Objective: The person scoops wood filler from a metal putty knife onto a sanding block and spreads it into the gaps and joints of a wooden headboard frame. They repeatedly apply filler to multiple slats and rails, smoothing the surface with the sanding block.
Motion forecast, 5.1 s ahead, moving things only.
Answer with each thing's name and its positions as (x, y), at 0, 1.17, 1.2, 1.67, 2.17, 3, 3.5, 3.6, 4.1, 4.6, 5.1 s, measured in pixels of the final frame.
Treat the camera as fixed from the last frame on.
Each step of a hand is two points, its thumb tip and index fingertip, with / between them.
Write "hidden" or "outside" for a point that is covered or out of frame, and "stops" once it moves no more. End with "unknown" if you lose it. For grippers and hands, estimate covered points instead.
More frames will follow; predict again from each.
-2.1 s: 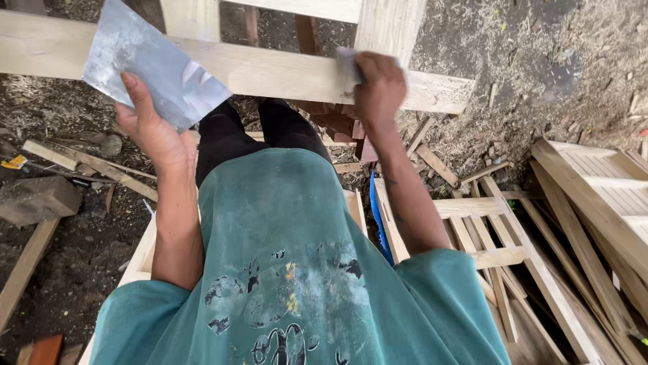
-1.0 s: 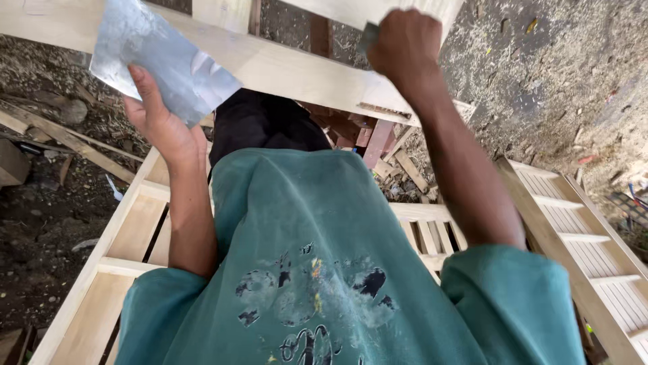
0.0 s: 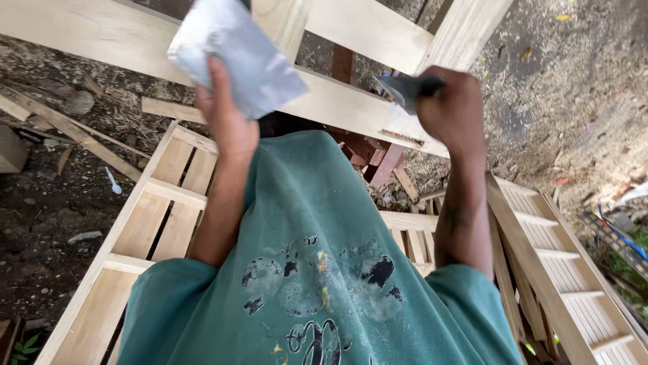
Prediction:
large metal putty blade: (237, 57) (272, 74) (272, 74) (242, 61) (257, 58) (358, 74) (346, 12) (301, 2) outside outside outside
small gray scraper (sanding block): (407, 91) (392, 77) (391, 76) (383, 82) (413, 76) (473, 140) (464, 49) (440, 47) (405, 59) (418, 54) (417, 68)
left hand: (215, 68)/(217, 46) (249, 77)/(255, 45) (249, 78)/(254, 44) (217, 61)/(224, 35) (230, 63)/(233, 34) (342, 83)/(341, 58) outside (275, 8)/outside outside outside outside
right hand: (426, 97)/(411, 88) (412, 93)/(416, 91) (412, 91)/(415, 90) (401, 93)/(403, 95) (431, 79)/(425, 68) (473, 134)/(471, 137) (469, 62)/(463, 50) (449, 63)/(444, 53) (389, 75)/(409, 51) (422, 64)/(419, 61) (431, 80)/(427, 76)

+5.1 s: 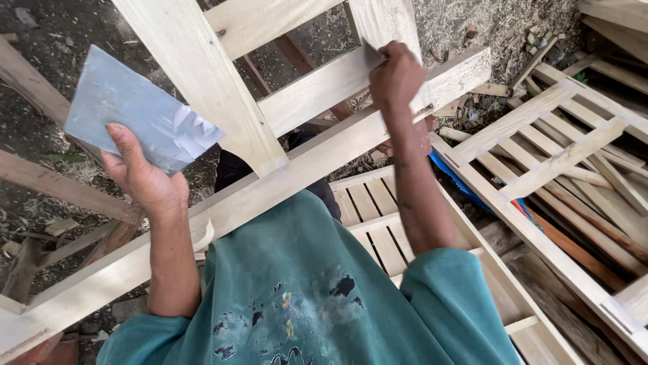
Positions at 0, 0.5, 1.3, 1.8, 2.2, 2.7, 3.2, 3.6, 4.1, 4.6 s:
large metal putty blade: (138, 114) (154, 126) (109, 113) (123, 107) (201, 87) (275, 128) (115, 40) (111, 100) (128, 97) (126, 106)
small gray scraper (sanding block): (374, 57) (375, 58) outside outside (316, 120) (416, 91) outside outside outside outside
left hand: (113, 131)/(109, 105) (128, 143)/(124, 117) (82, 126)/(76, 104) (96, 118)/(96, 97) (179, 103)/(173, 78) (269, 158)/(251, 129) (106, 88)/(92, 58) (90, 121)/(92, 107) (110, 115)/(109, 103) (108, 125)/(108, 111)
right hand: (392, 54)/(386, 54) (380, 57)/(375, 57) (337, 20)/(329, 8) (335, 5)/outside (317, 121)/(309, 110) (411, 74)/(407, 73) outside outside outside outside

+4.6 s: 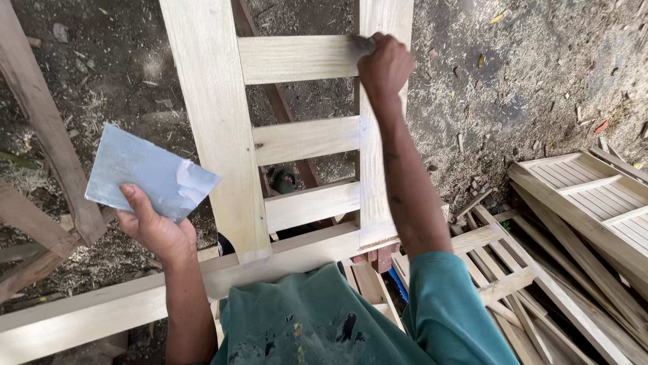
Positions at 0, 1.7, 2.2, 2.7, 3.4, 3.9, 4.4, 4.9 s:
large metal putty blade: (148, 175) (135, 182) (115, 188) (152, 214) (271, 321) (223, 305) (153, 315) (178, 293)
small gray scraper (sanding block): (363, 46) outside (344, 33) (276, 218) (378, 296) (299, 307) (272, 114) (275, 147)
left hand: (126, 192)/(127, 172) (104, 197)/(112, 181) (86, 204)/(87, 186) (131, 245)/(122, 205) (266, 351)/(252, 317) (212, 326)/(215, 303) (145, 344)/(140, 316) (166, 309)/(172, 293)
right hand: (386, 48)/(374, 40) outside outside (279, 216)/(260, 219) (361, 291)/(361, 299) (312, 312)/(293, 313) (293, 111)/(272, 108) (290, 160)/(265, 140)

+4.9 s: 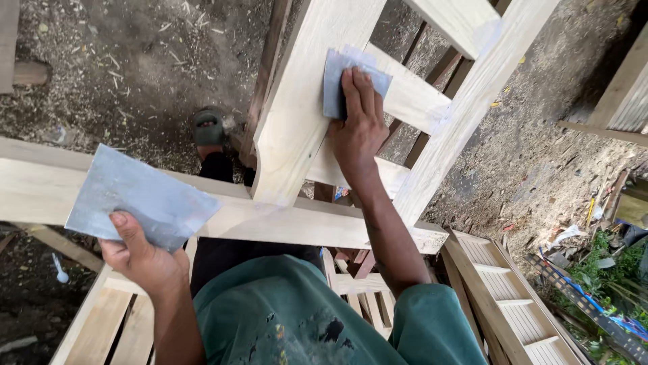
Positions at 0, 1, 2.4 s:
large metal putty blade: (140, 202) (129, 237) (212, 250)
small gray scraper (sanding block): (352, 86) (378, 59) (352, 256)
left hand: (118, 216)/(127, 199) (111, 259)/(116, 236) (202, 299)/(216, 275)
right hand: (354, 110)/(350, 71) (357, 73)/(359, 72) (358, 260)/(345, 258)

